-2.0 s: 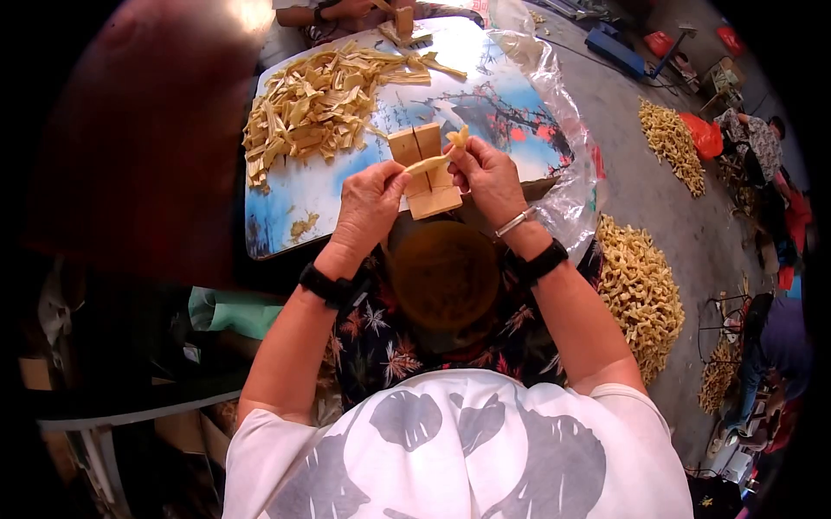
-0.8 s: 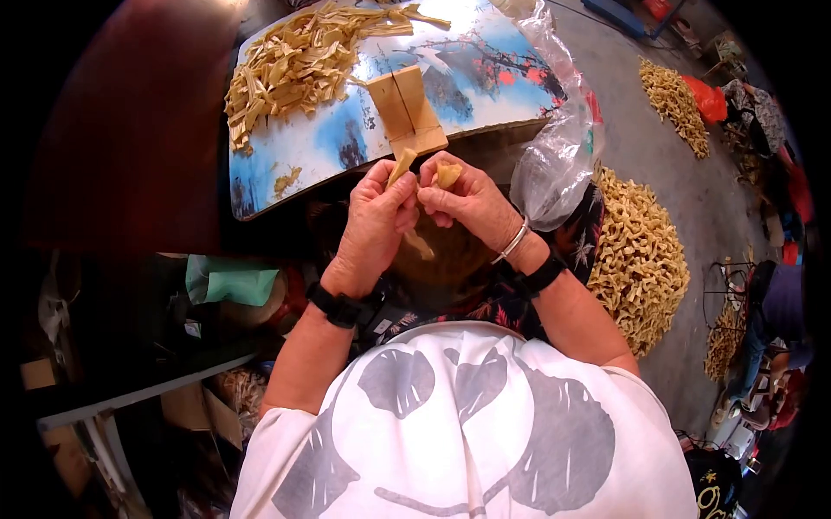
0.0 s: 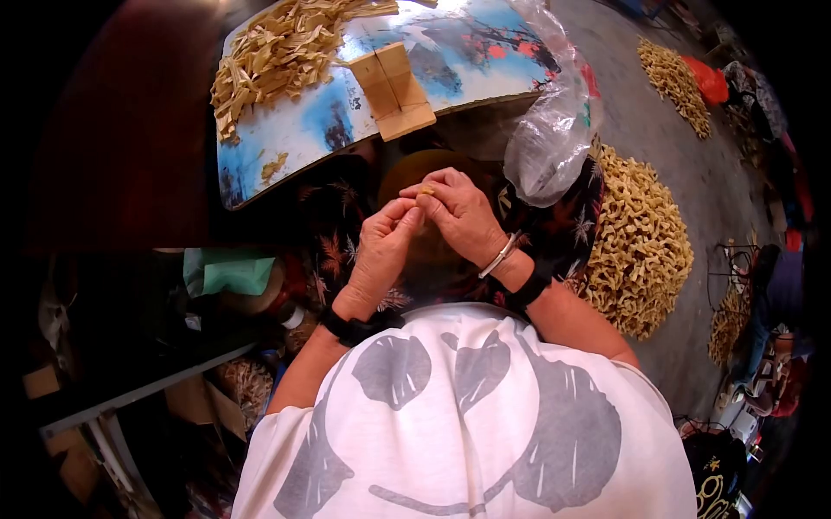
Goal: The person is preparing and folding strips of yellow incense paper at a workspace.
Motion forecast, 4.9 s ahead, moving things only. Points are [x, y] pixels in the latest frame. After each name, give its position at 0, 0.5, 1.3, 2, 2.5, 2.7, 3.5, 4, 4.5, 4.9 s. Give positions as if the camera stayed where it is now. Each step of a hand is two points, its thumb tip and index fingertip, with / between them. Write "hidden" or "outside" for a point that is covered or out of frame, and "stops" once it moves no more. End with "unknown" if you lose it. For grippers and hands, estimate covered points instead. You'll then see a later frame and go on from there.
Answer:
long yellow strip: [423, 193] [436, 238] [435, 216] [413, 209] [423, 192] [404, 202] [404, 217] [367, 217] [376, 211] [413, 226]
left hand: [419, 208]/[427, 212] [431, 229]/[435, 213] [427, 221]/[439, 198] [385, 200]/[387, 199] [412, 211]/[419, 203] [412, 213]/[421, 205] [402, 229]/[405, 213] [357, 228]/[363, 211] [365, 229]/[363, 215] [404, 235]/[414, 233]
right hand: [416, 205]/[415, 192] [441, 227]/[443, 221] [440, 209]/[437, 210] [447, 226]/[450, 218] [434, 213]/[449, 203] [422, 224]/[432, 215] [412, 205]/[408, 193] [370, 191]/[373, 191] [360, 236]/[365, 227] [417, 217]/[419, 215]

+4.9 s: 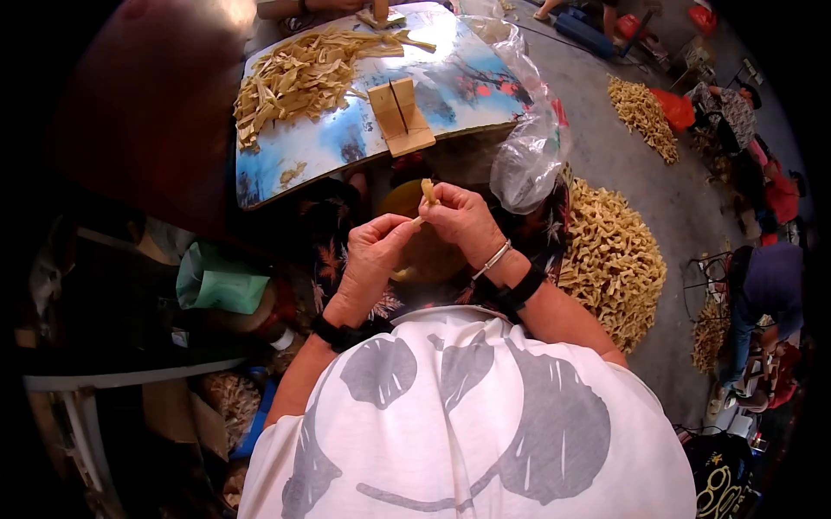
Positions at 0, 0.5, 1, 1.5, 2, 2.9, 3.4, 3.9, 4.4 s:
long yellow strip: [419, 218] [421, 137] [395, 102] [399, 146] [410, 172] [430, 221] [417, 216] [418, 197] [390, 189]
left hand: [413, 223]/[420, 224] [404, 152]/[405, 149] [382, 102]/[384, 109] [396, 146]/[399, 145] [388, 190]/[411, 215] [427, 216]/[430, 204] [410, 207]/[419, 193] [416, 207]/[415, 205] [396, 190]/[398, 184]
right hand: [423, 211]/[423, 210] [431, 120]/[429, 131] [412, 95]/[419, 97] [436, 151]/[437, 143] [426, 185]/[428, 180] [430, 197]/[422, 201] [424, 211]/[408, 216] [423, 206]/[414, 206] [421, 202]/[419, 193]

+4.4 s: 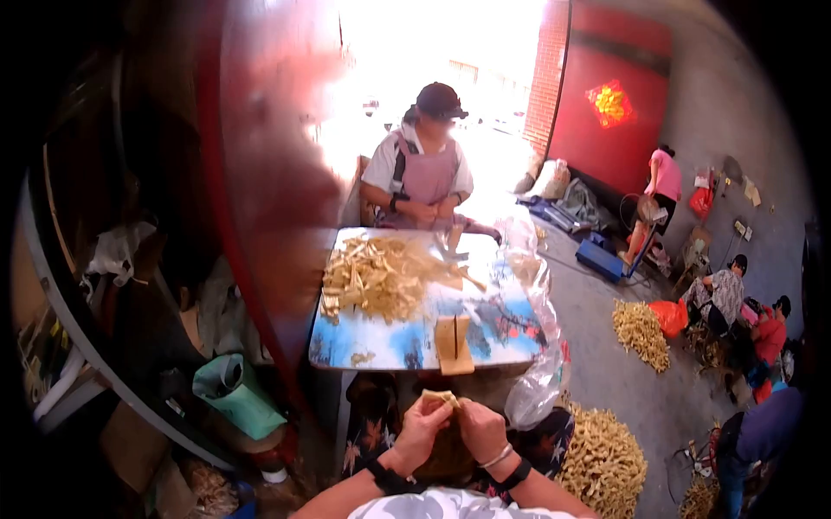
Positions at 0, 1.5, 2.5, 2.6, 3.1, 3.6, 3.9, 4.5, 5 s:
long yellow strip: [441, 397] [467, 405] [465, 423] [465, 420] [461, 409] [456, 398] [466, 391] [456, 333] [441, 331]
left hand: [446, 398]/[448, 395] [457, 409]/[460, 417] [470, 426]/[461, 428] [470, 425]/[462, 431] [457, 438]/[461, 442] [456, 416]/[453, 423] [459, 395]/[460, 407] [444, 334]/[440, 338] [435, 331]/[435, 338]
right hand: [460, 411]/[461, 404] [489, 394]/[474, 399] [467, 410]/[467, 419] [466, 409]/[467, 415] [456, 421]/[463, 424] [460, 404]/[462, 408] [479, 383]/[478, 390] [472, 327]/[475, 331] [473, 337]/[475, 339]

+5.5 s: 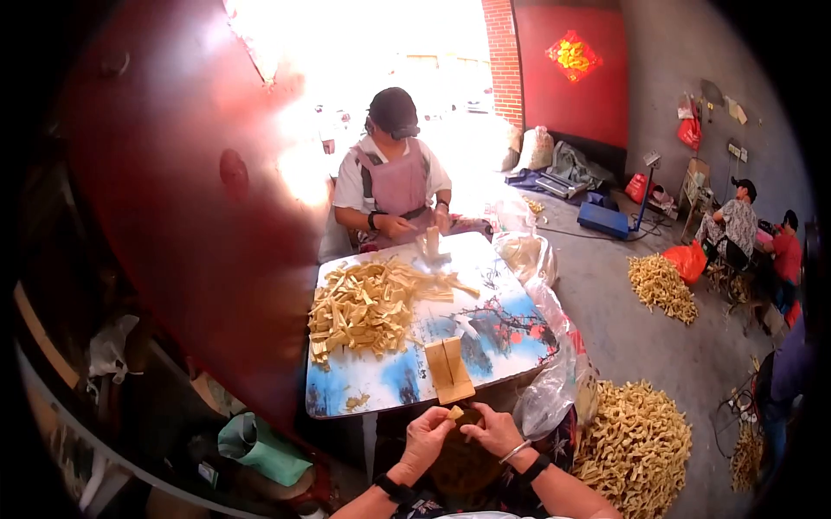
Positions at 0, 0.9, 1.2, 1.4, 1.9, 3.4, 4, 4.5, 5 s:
long yellow strip: [454, 414] [457, 450] [474, 445] [497, 436] [485, 446] [455, 428] [455, 436] [440, 442] [449, 366]
left hand: [452, 419]/[454, 416] [450, 449]/[459, 446] [463, 450]/[468, 443] [480, 439]/[488, 435] [473, 444]/[476, 443] [443, 425]/[443, 420] [451, 446]/[451, 440] [430, 444]/[433, 443] [438, 372]/[437, 372]
right hand: [467, 423]/[470, 413] [450, 484]/[453, 479] [463, 483]/[468, 480] [485, 468]/[484, 464] [498, 452]/[501, 447] [470, 435]/[469, 442] [454, 425]/[448, 427] [451, 431]/[452, 432] [461, 357]/[464, 362]

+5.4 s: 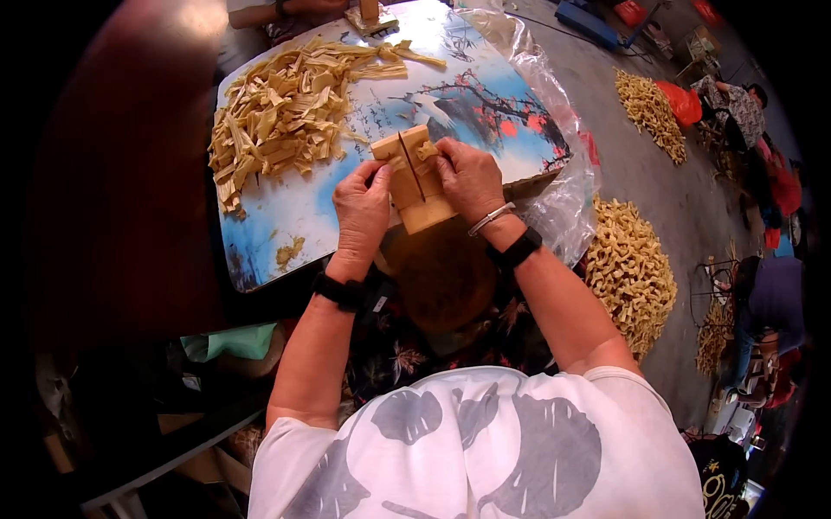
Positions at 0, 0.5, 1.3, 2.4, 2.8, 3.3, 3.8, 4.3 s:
long yellow strip: [393, 163] [427, 237] [447, 288] [467, 288] [466, 286] [447, 286] stops
left hand: [392, 168]/[391, 168] [443, 234]/[447, 235] [446, 294]/[447, 294] [465, 295]/[473, 285] [460, 296]/[459, 287] [424, 277]/[425, 277] [446, 300]/[448, 288] [439, 299]/[430, 294]
right hand: [430, 156]/[437, 152] [453, 243]/[455, 245] [459, 295]/[457, 284] [467, 290]/[461, 284] [466, 277]/[455, 282] [468, 294]/[466, 296] [446, 287]/[442, 276] [437, 293]/[443, 294]

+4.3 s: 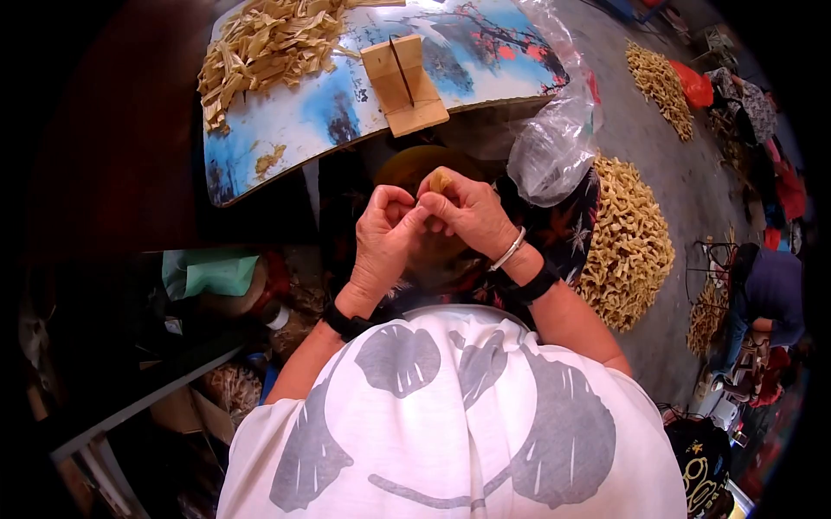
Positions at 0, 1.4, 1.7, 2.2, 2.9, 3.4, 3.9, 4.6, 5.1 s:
long yellow strip: [435, 186] [397, 72] [359, 75] [401, 86] [387, 58] [366, 61] [392, 135] [450, 181] [456, 206]
left hand: [423, 206]/[414, 200] [384, 71]/[381, 78] [357, 77]/[368, 82] [412, 96]/[414, 97] [398, 62]/[396, 63] [389, 62]/[384, 63] [397, 130]/[411, 128] [442, 199]/[444, 192] [433, 208]/[447, 197]
right hand: [421, 196]/[428, 199] [416, 70]/[423, 67] [439, 78]/[443, 81] [433, 99]/[435, 103] [412, 67]/[417, 68] [423, 74]/[426, 80] [442, 143]/[447, 125] [458, 224]/[458, 214] [469, 183]/[459, 188]

